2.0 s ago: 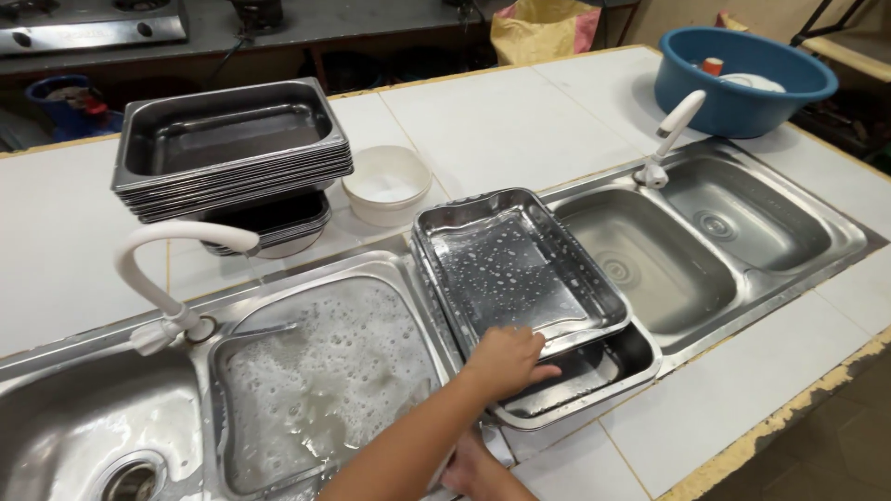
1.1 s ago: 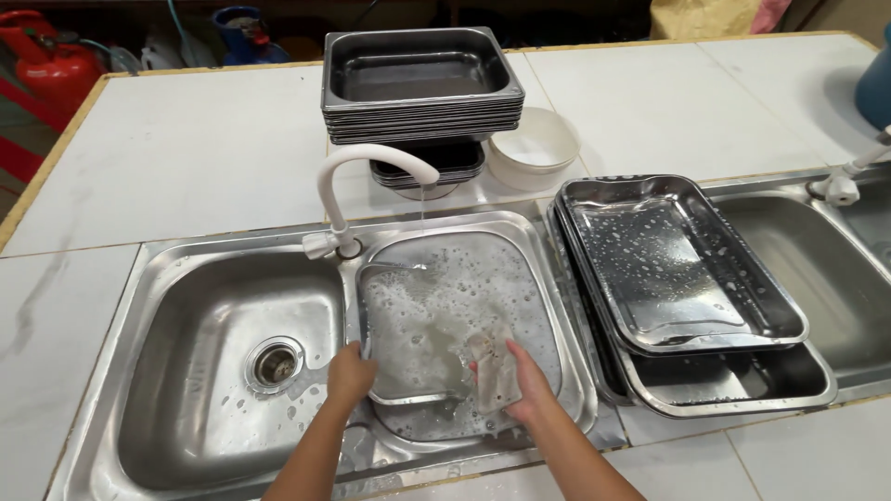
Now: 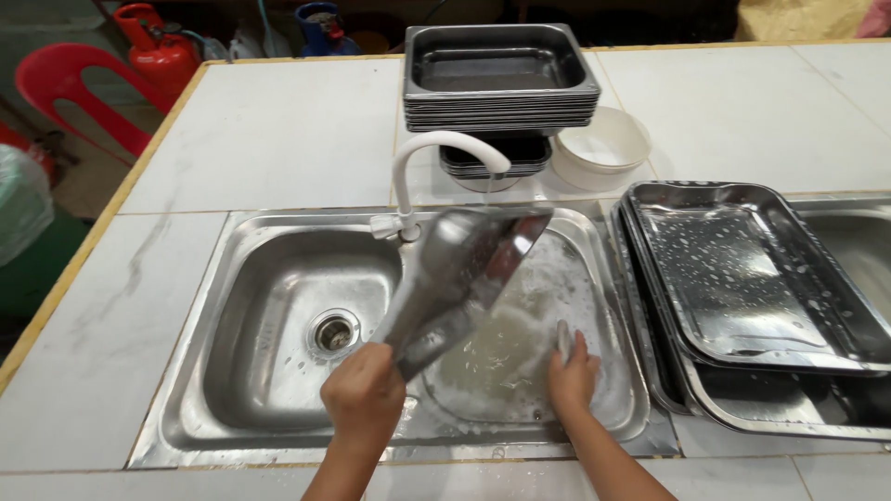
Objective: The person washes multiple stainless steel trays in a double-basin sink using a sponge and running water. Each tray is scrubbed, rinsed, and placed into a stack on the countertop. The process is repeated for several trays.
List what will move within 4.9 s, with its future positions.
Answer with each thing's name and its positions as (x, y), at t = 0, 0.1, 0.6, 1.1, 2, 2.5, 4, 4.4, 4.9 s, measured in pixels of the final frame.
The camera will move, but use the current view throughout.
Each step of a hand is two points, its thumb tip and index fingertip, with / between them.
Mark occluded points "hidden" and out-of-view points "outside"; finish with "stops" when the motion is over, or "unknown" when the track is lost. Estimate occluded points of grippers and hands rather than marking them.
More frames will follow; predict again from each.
shallow stainless steel tray: (459, 285) (428, 308) (370, 358) (383, 355) (387, 348) (391, 348) (409, 364) (411, 356) (397, 372)
gray scrubbing sponge: (564, 342) (561, 345) (495, 305) (294, 386) (407, 290) (295, 338) (461, 449) (385, 443) (415, 476)
left hand: (381, 361)/(383, 364) (352, 381)/(353, 375) (296, 440)/(297, 421) (302, 439)/(306, 421) (286, 391)/(304, 407) (290, 387)/(307, 396) (300, 358)/(289, 362) (353, 443)/(354, 418) (305, 398)/(297, 391)
right hand: (556, 356)/(579, 333) (555, 361)/(575, 333) (493, 316)/(499, 300) (302, 411)/(285, 379) (394, 304)/(403, 280) (298, 351)/(298, 331) (472, 483)/(463, 474) (394, 490)/(370, 472) outside/(413, 482)

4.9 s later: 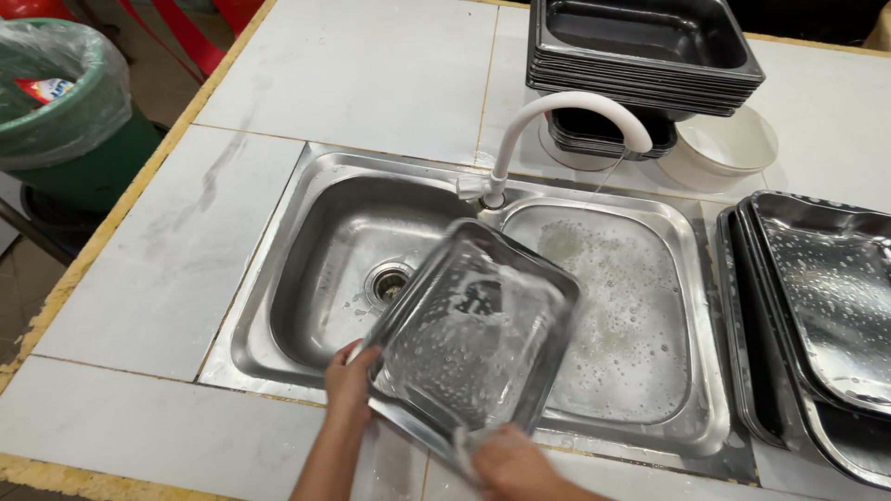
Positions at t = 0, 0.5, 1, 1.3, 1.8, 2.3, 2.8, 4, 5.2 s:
shallow stainless steel tray: (471, 341) (474, 342) (493, 335) (490, 333) (498, 339) (506, 339) (524, 342) (577, 299) (656, 280)
gray scrubbing sponge: (476, 448) (507, 386) (429, 327) (539, 280) (579, 384) (428, 403) (615, 406) (633, 255) (744, 211)
left hand: (375, 349)/(365, 340) (391, 382)/(368, 353) (402, 365)/(378, 349) (402, 364)/(394, 365) (406, 363)/(385, 354) (407, 376)/(393, 358) (414, 352)/(410, 366) (473, 227)/(467, 275) (595, 164)/(589, 218)
right hand: (489, 483)/(474, 453) (525, 420)/(512, 391) (421, 364)/(434, 318) (514, 299)/(534, 270) (590, 404)/(582, 391) (444, 434)/(434, 415) (606, 417)/(611, 407) (620, 239)/(620, 243) (795, 179)/(757, 187)

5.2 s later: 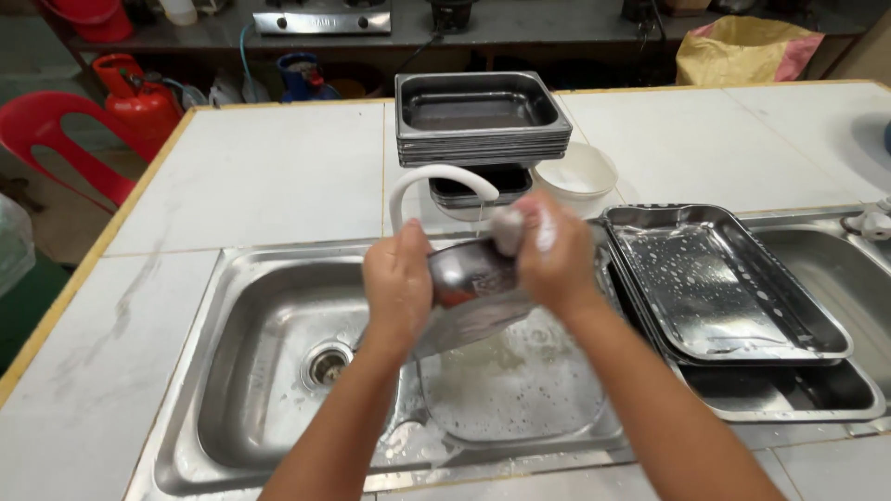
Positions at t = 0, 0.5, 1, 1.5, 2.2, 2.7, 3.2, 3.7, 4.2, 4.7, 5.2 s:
shallow stainless steel tray: (480, 292) (511, 285) (456, 319) (377, 376) (379, 389) (369, 396) (366, 406) (364, 391) (438, 330) (450, 330) (654, 255)
gray scrubbing sponge: (512, 228) (428, 263) (466, 191) (421, 274) (361, 304) (441, 341) (420, 352) (464, 338) (521, 385) (588, 351) (596, 390)
left hand: (407, 216)/(423, 256) (386, 245)/(412, 280) (366, 311)/(364, 334) (239, 372)/(256, 408) (264, 394)/(291, 405) (256, 406)/(285, 418) (261, 426)/(284, 433) (247, 428)/(277, 427) (347, 373)/(375, 375) (412, 358)/(408, 353) (691, 321)/(698, 306)
right hand: (526, 201)/(521, 210) (441, 248)/(446, 244) (479, 175)/(467, 170) (427, 260)/(422, 255) (354, 332)/(358, 299) (441, 354)/(440, 325) (427, 360)/(426, 344) (457, 328)/(457, 320) (521, 365)/(512, 357) (579, 335)/(569, 329) (593, 348)/(574, 350)

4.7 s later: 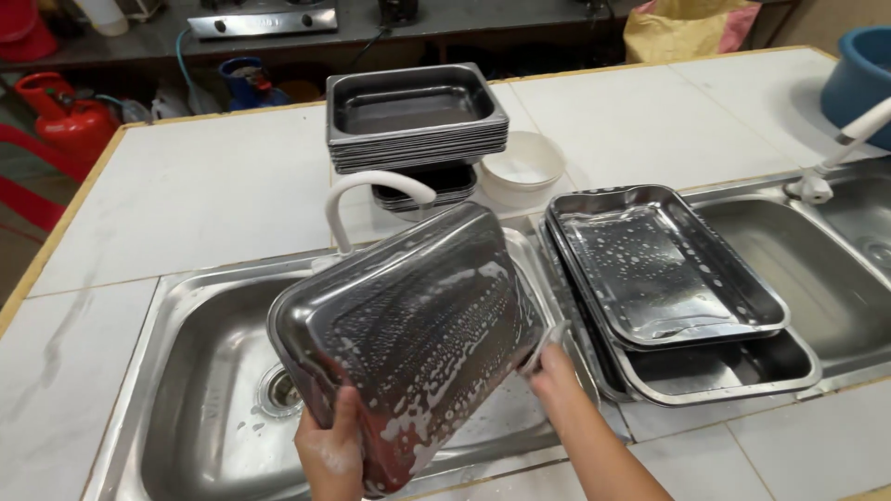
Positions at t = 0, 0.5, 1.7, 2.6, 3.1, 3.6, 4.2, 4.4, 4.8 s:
shallow stainless steel tray: (411, 341) (593, 246) (648, 264) stops
gray scrubbing sponge: (546, 348) (550, 389) (546, 378) (506, 151) (498, 125) (504, 131) (526, 235) (520, 272) (509, 338)
deep black pan with steel rim: (414, 104) (414, 104) (414, 104) (414, 104) (403, 102) (402, 88) (400, 145) (392, 270) (352, 398)
left hand: (344, 387)/(343, 380) (617, 317)/(620, 302) (608, 269)/(588, 263) (331, 135)/(322, 141) (338, 132)/(332, 145) (345, 100)/(344, 106) (295, 206)/(294, 207) (273, 360)/(277, 358) outside/(262, 499)
right hand: (536, 333)/(526, 327) (544, 347)/(525, 351) (545, 347)/(528, 354) (498, 147)/(500, 142) (493, 108)/(490, 117) (503, 112)/(498, 119) (536, 187)/(519, 188) (506, 286)/(493, 286) (499, 356)/(509, 327)

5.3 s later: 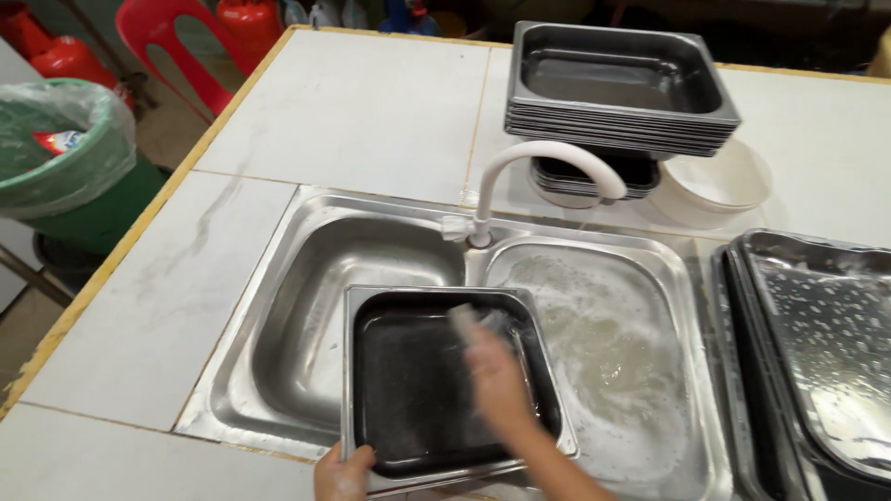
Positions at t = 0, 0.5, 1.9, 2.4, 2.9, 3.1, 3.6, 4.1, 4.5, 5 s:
gray scrubbing sponge: (473, 326) (488, 332) (398, 420) (530, 472) (439, 473) (497, 466) (452, 487) (509, 500) (423, 485) (505, 472)
deep black pan with steel rim: (448, 383) (459, 381) (466, 350) (481, 364) (479, 363) (479, 367) (492, 367) (482, 371) (456, 356) (459, 394)
left hand: (367, 452)/(370, 449) (371, 450)/(359, 435) (377, 392)/(372, 396) (387, 346)/(373, 353) (429, 429)/(430, 446) (429, 423)/(426, 445) (432, 443)/(429, 450) (392, 400)/(375, 401) (404, 439)/(405, 437) (365, 418)/(353, 423)
right hand: (472, 353)/(473, 328) (485, 334)/(493, 311) (398, 439)/(392, 419) (526, 498)/(521, 472) outside/(438, 463) (505, 496)/(496, 475) outside/(450, 476) outside/(509, 492) outside/(417, 463) (520, 483)/(508, 457)

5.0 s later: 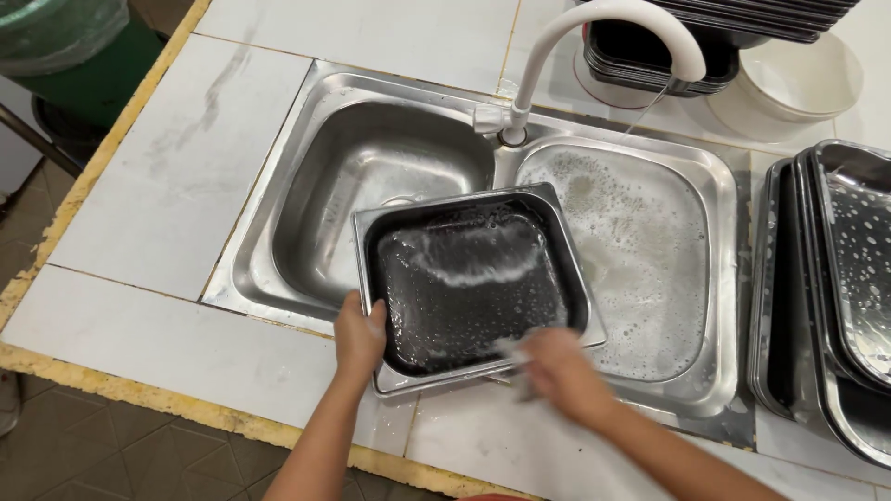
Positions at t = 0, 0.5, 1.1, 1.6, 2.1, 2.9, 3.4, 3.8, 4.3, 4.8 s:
gray scrubbing sponge: (518, 359) (544, 364) (558, 209) (473, 323) (520, 214) (440, 337) (600, 367) (669, 233) (574, 225) (568, 217)
deep black pan with steel rim: (476, 285) (484, 280) (490, 277) (498, 280) (511, 269) (514, 282) (520, 294) (542, 290) (567, 272) (575, 268)
left hand: (381, 300)/(369, 304) (387, 286)/(365, 255) (390, 281)/(370, 251) (401, 279)/(382, 254) (412, 309)/(390, 277) (418, 308)/(400, 287) (414, 308)/(424, 305) (386, 205)/(426, 243) (486, 186)/(481, 230) (510, 197)/(498, 240)
right hand: (531, 369)/(523, 346) (554, 374)/(546, 348) (567, 228)/(560, 209) (489, 348)/(474, 339) (487, 229)/(511, 200) (423, 381)/(434, 339) (603, 386)/(594, 348) (653, 242)/(677, 219) (581, 227)/(568, 214) (574, 230)/(566, 217)

